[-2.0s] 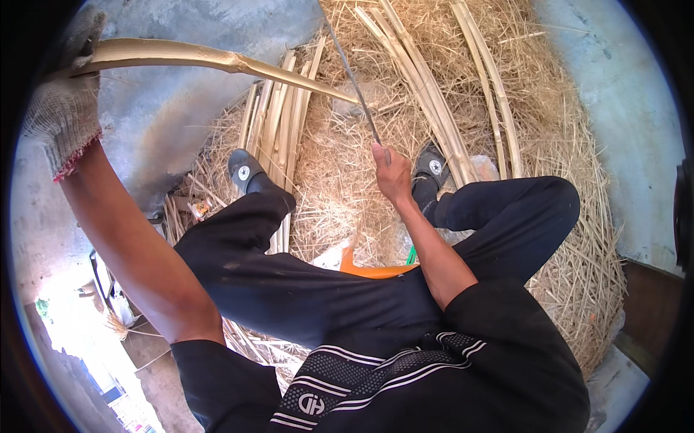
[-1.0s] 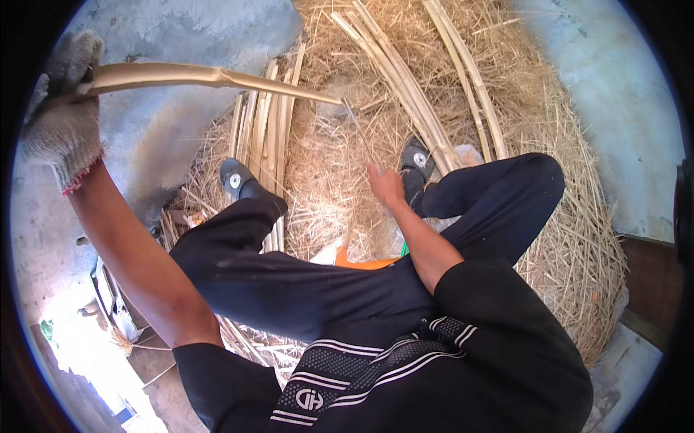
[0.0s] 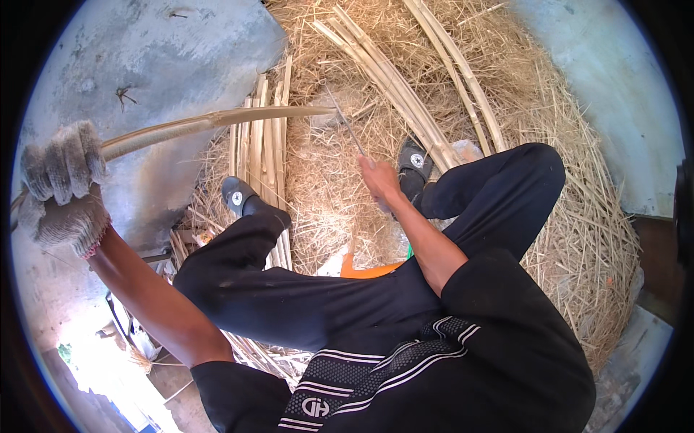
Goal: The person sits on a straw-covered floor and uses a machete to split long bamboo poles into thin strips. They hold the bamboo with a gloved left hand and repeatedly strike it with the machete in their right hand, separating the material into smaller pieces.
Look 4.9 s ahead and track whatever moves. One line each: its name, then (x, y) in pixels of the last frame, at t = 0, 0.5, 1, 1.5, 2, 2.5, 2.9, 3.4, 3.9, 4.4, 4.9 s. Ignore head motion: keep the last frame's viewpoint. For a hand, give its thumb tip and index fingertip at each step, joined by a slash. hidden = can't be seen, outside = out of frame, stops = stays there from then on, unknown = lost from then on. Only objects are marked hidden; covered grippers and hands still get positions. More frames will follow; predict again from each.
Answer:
machete: (356, 141) (348, 127) (335, 123) (232, 132) (243, 138) (248, 127) (290, 154) (284, 137) (279, 123) (345, 155) (348, 162)
long bamboo strip: (215, 119) (207, 110) (201, 116) (205, 127) (209, 126) (204, 136) (217, 113) (225, 102) (206, 108) (139, 189) (207, 137)
left hand: (37, 192)/(43, 193) (37, 187)/(43, 184) (43, 182)/(49, 183) (43, 170)/(57, 174) (47, 163)/(60, 173) (54, 179)/(60, 191) unknown
right hand: (358, 153)/(365, 179) (353, 156)/(359, 180) (338, 155)/(347, 173) (251, 196)/(277, 215) (259, 202)/(287, 214) (273, 186)/(293, 190) (289, 194)/(308, 204) (333, 169)/(340, 189) (311, 180)/(323, 191) (343, 164)/(362, 151) (338, 158)/(350, 159)

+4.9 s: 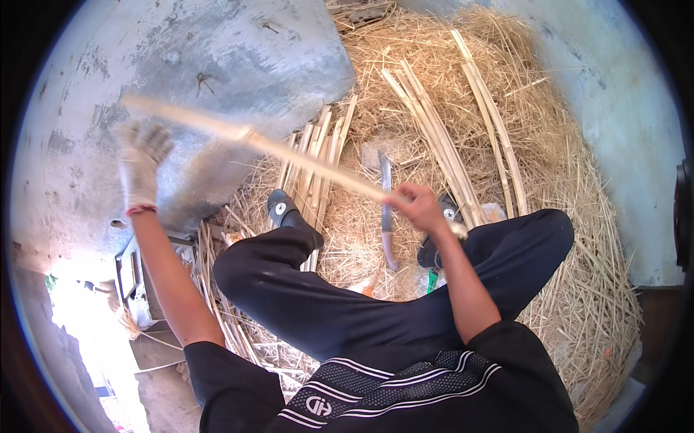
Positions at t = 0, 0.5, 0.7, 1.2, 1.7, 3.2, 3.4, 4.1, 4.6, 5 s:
machete: (386, 206) (386, 206) (386, 206) (386, 206) (388, 206) (380, 112) (389, 105) (431, 206) (356, 82) (276, 109)
long bamboo strip: (276, 149) (452, 103) (446, 99) (448, 136) (442, 140) hidden hidden hidden hidden hidden
long bamboo strip: hidden hidden hidden hidden hidden (315, 145) (318, 135) (239, 119) (257, 75) (250, 70)
left hand: (121, 128)/(146, 124) (298, 260)/(292, 261) (305, 267)/(300, 268) (307, 267)/(303, 266) (307, 277)/(304, 273) (156, 227)/(160, 220) (145, 196)/(159, 187) (122, 93)/(144, 91) (179, 31)/(160, 13) (160, 26)/(146, 3)
right hand: (387, 197)/(395, 201) (464, 149)/(477, 156) (462, 138)/(477, 144) (462, 177)/(477, 181) (383, 242)/(396, 238) (364, 110)/(353, 121) (376, 105)/(361, 116) (423, 211)/(415, 224) (370, 251)/(363, 229) (305, 254)/(331, 241)

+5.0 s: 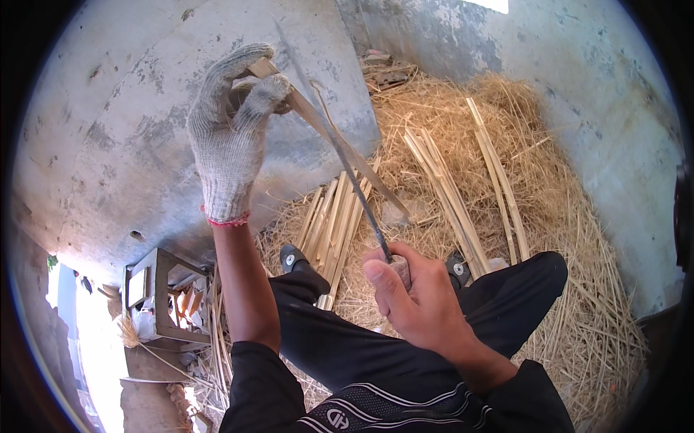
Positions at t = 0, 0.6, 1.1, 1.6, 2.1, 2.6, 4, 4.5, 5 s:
machete: (347, 168) (364, 198) (401, 227) (389, 222) (392, 202) (366, 218) (382, 224) (345, 174) (338, 185)
long bamboo strip: (336, 137) (352, 162) (369, 168) (350, 155) (351, 154) (345, 161) (363, 173) (361, 176) (348, 183)
left hand: (273, 81)/(258, 53) (277, 86)/(259, 55) (291, 81)/(275, 45) (272, 76)/(259, 44) (272, 90)/(258, 47) (264, 92)/(248, 50) (280, 102)/(270, 63) (279, 109)/(258, 63) (257, 123)/(242, 79)
right hand: (365, 269)/(375, 268) (371, 276)/(387, 288) (399, 273)/(409, 300) (396, 277)/(408, 302) (390, 313)/(399, 311) (369, 290)/(385, 304) (381, 251)/(382, 271) (362, 254)/(365, 275) (352, 260)/(363, 276)

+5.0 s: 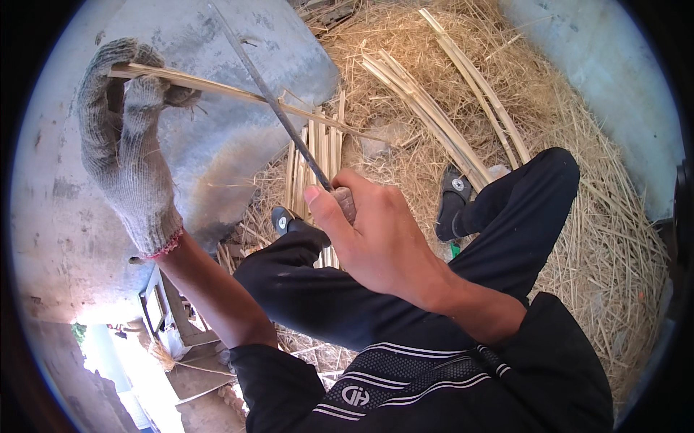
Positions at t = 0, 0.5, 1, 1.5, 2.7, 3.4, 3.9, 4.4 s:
machete: (284, 119) (289, 116) (338, 131) (358, 140) (393, 164) (320, 150) (314, 159) (339, 156)
long bamboo strip: (276, 105) (292, 100) (311, 103) (284, 97) (307, 89) (290, 122) (278, 136) (295, 126)
left hand: (144, 84)/(122, 53) (147, 68)/(133, 36) (153, 59)/(137, 29) (143, 3)/(144, 23) (143, 4)/(141, 29) (114, 88)/(124, 118) (111, 117)/(119, 152) (118, 93)/(128, 133)
right hand: (312, 198)/(337, 213) (339, 196)/(357, 209) (370, 186)/(381, 200) (377, 170)/(386, 190) (395, 179)/(401, 189) (352, 190)/(374, 218) (338, 195)/(365, 222) (364, 189)/(386, 221)

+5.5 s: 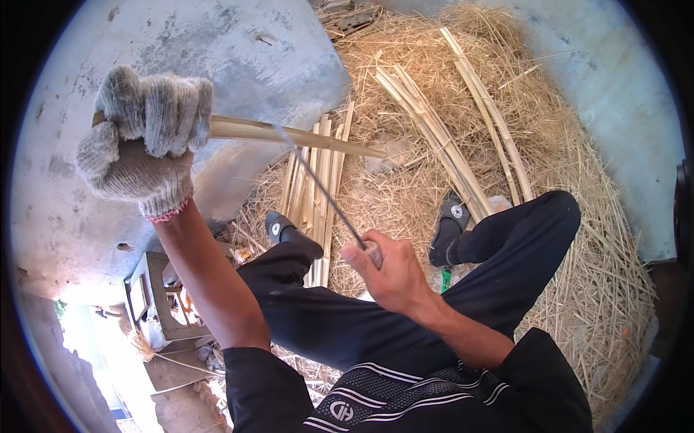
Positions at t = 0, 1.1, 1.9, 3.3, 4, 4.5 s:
machete: (323, 192) (345, 183) (390, 201) (316, 168) (332, 189) (306, 154)
long bamboo strip: (304, 139) (309, 134) (328, 149) (337, 144) (362, 141) (368, 128)
left hand: (100, 130)/(125, 135) (95, 75)/(149, 70) (85, 90)/(151, 118) (85, 197)/(126, 175) (81, 180)/(119, 175) (93, 82)/(157, 87)
right hand: (343, 248)/(365, 260) (359, 254)/(382, 260) (397, 243)/(401, 246) (365, 252)/(372, 248) (366, 254)/(370, 247) (353, 280)/(355, 257)

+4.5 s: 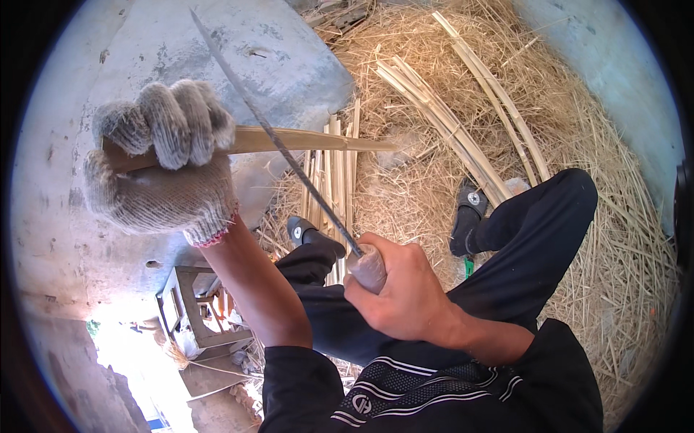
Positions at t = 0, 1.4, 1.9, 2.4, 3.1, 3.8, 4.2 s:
machete: (295, 166) (382, 184) (368, 191) (344, 178) (359, 180) (346, 184) (339, 177)
long bamboo strip: (323, 142) (331, 147) (322, 149) (312, 156) (313, 157) (309, 168) (297, 171)
left hand: (88, 156)/(136, 151) (114, 133)/(135, 151) (107, 161)/(129, 173) (100, 186)/(135, 187) (96, 180)/(139, 202) (108, 188)/(142, 199) (107, 201)/(138, 208)
right hand: (351, 280)/(354, 258) (402, 234)/(406, 234) (379, 242)/(383, 238) (366, 244)/(377, 243) (367, 204)/(382, 231) (366, 212)/(388, 239) (370, 208)/(391, 238)

